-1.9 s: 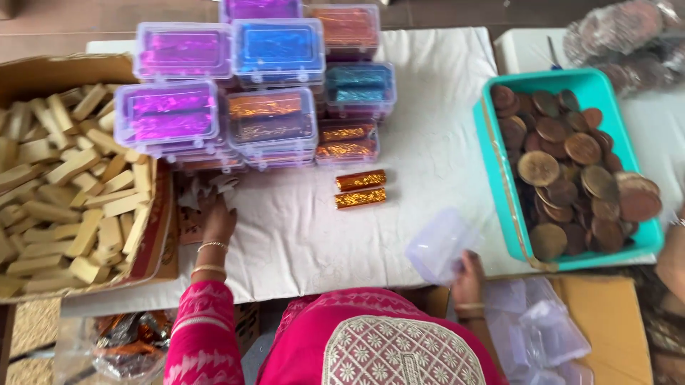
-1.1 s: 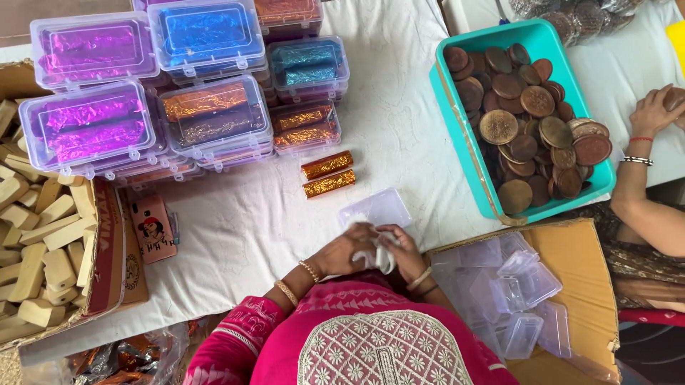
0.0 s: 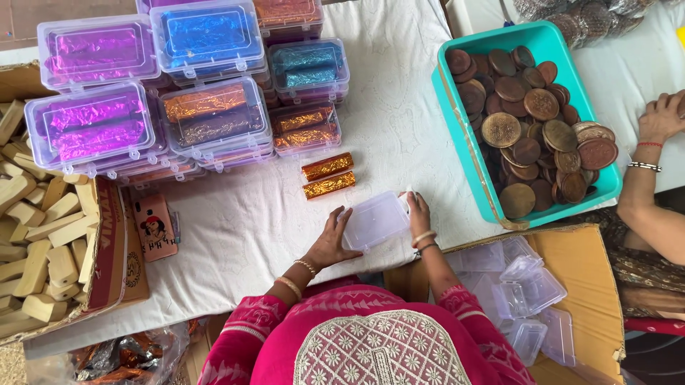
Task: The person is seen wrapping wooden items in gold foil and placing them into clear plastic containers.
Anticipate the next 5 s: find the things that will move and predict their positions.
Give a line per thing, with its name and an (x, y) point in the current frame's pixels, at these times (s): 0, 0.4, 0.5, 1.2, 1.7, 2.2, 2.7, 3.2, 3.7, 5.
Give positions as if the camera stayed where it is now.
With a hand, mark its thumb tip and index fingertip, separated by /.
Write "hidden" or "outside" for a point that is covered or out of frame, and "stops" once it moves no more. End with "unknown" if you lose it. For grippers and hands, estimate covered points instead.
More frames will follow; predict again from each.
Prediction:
white wiping cloth: (406, 200) (405, 218) (408, 218) (400, 231) (379, 215) (386, 203) (398, 217) (388, 224) (316, 223) (165, 208)
clear hinged plastic container: (377, 220) (371, 221) (371, 223) (356, 225) (359, 239) (367, 237) (383, 208) (376, 208) (382, 207) (388, 198)
left hand: (360, 258)/(349, 207) (355, 237)/(350, 212) (353, 234)/(350, 214) (320, 211)/(333, 216) (332, 213)/(335, 220) (339, 207)/(344, 212) (354, 208)/(342, 195) (354, 237)/(350, 215) (307, 231)/(306, 215) (310, 205)/(305, 188)
right hand: (406, 194)/(400, 194) (412, 215)/(400, 206) (406, 220)/(401, 208) (386, 243)/(394, 222) (364, 233)/(374, 203) (382, 224)/(377, 207) (390, 231)/(392, 226) (388, 233)/(384, 230) (370, 253)/(371, 229) (374, 243)/(380, 227)

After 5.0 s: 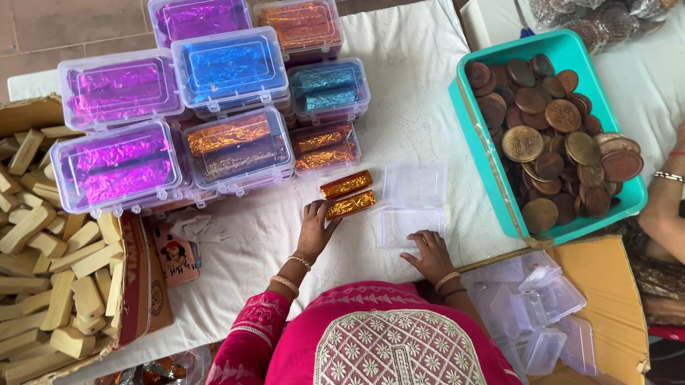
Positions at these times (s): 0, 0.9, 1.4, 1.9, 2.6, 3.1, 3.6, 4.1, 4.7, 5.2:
gold foil-wrapped roll: (350, 204) (354, 211) (351, 214) (415, 211) (420, 208) (422, 203) stops
left hand: (339, 219)/(333, 202) (341, 228)/(341, 215) (343, 228)/(338, 209) (400, 224)/(406, 201) (402, 220)/(407, 203) (402, 215)/(407, 200) (397, 212)/(407, 194) (399, 210)/(404, 196) (396, 212)/(399, 195) (403, 218)/(402, 193)
right hand: (403, 255)/(409, 238) (367, 224)/(360, 203) (367, 223)/(363, 209) (425, 226)/(425, 208) (431, 221)/(431, 204) (432, 215)/(439, 196) (431, 217)/(437, 195) (427, 216)/(427, 195) (428, 216)/(432, 195) (429, 220)/(439, 191)

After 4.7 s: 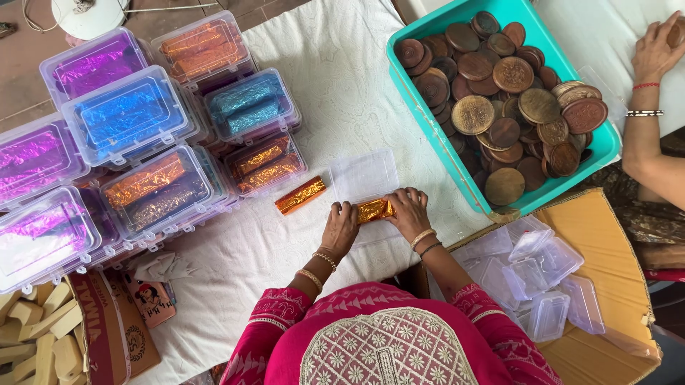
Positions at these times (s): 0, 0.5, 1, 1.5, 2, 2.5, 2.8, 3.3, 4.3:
clear hinged plastic container: (367, 197) (367, 197) (374, 199) (364, 197) (343, 194) stops
gold foil-wrapped roll: (372, 210) (376, 208) (344, 205) stops
gold foil-wrapped roll: (300, 195) (300, 195) (308, 194) (298, 200) (336, 234) (346, 225) stops
left hand: (354, 222)/(353, 205) (360, 228)/(353, 203) (315, 210)/(297, 191) (299, 216)/(285, 198) (331, 247)/(320, 225) (341, 242)/(333, 215) (340, 238)/(337, 220) (333, 237)/(334, 224) (333, 223)/(328, 201)
right hand: (387, 220)/(386, 198) (389, 224)/(392, 193) (400, 227)/(414, 201) (395, 225)/(397, 206) (375, 219)/(381, 203) (361, 233)/(359, 223) (361, 231)/(357, 219) (358, 219)/(358, 198) (353, 215)/(349, 201)

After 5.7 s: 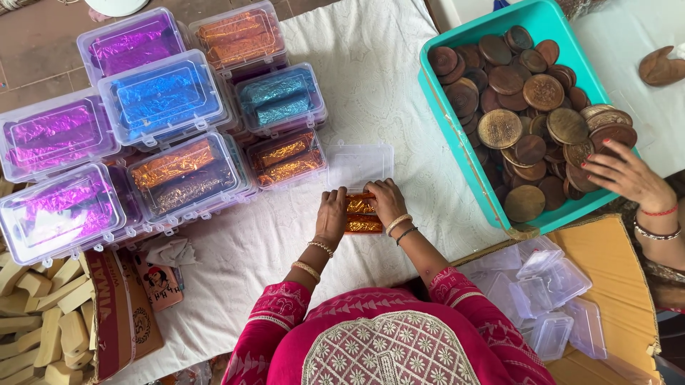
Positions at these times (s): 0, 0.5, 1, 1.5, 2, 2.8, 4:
left hand: (338, 208)/(343, 193) (337, 206)/(346, 190) (344, 206)/(347, 188) (346, 213)/(351, 200) (337, 212)/(347, 200) (352, 215)/(345, 205) (350, 218)/(342, 198)
right hand: (369, 201)/(368, 191) (365, 200)/(364, 193) (369, 196)/(362, 190) (370, 205)/(362, 200) (370, 209)/(363, 202) (379, 206)/(380, 201) (375, 213)/(375, 196)

